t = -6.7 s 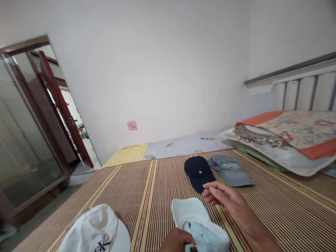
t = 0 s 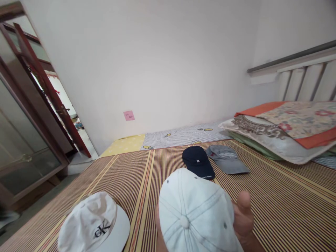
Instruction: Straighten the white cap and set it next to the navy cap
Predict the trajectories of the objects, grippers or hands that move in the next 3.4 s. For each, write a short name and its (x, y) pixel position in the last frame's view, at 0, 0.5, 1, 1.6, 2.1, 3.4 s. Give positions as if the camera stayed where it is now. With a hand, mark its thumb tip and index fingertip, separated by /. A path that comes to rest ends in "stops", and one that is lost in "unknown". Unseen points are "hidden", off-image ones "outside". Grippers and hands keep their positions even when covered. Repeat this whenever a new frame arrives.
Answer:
white cap with navy polo logo: hidden (205, 217) (203, 214) (192, 211) (193, 212) (185, 218)

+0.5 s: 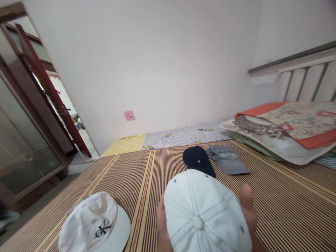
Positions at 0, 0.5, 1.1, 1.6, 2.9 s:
white cap with navy polo logo: (206, 217) (204, 214) (193, 211) (193, 212) (186, 218)
right hand: (242, 182)/(203, 180) (225, 173)/(202, 170) (216, 176)/(195, 172) (211, 175)/(194, 173) (197, 193)/(196, 191)

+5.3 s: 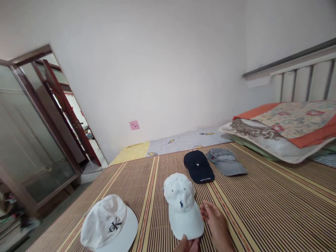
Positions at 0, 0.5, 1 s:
white cap with navy polo logo: (182, 205) (176, 200) (167, 166)
left hand: (183, 231)/(184, 229) (176, 226)/(173, 223) (168, 183)/(165, 178)

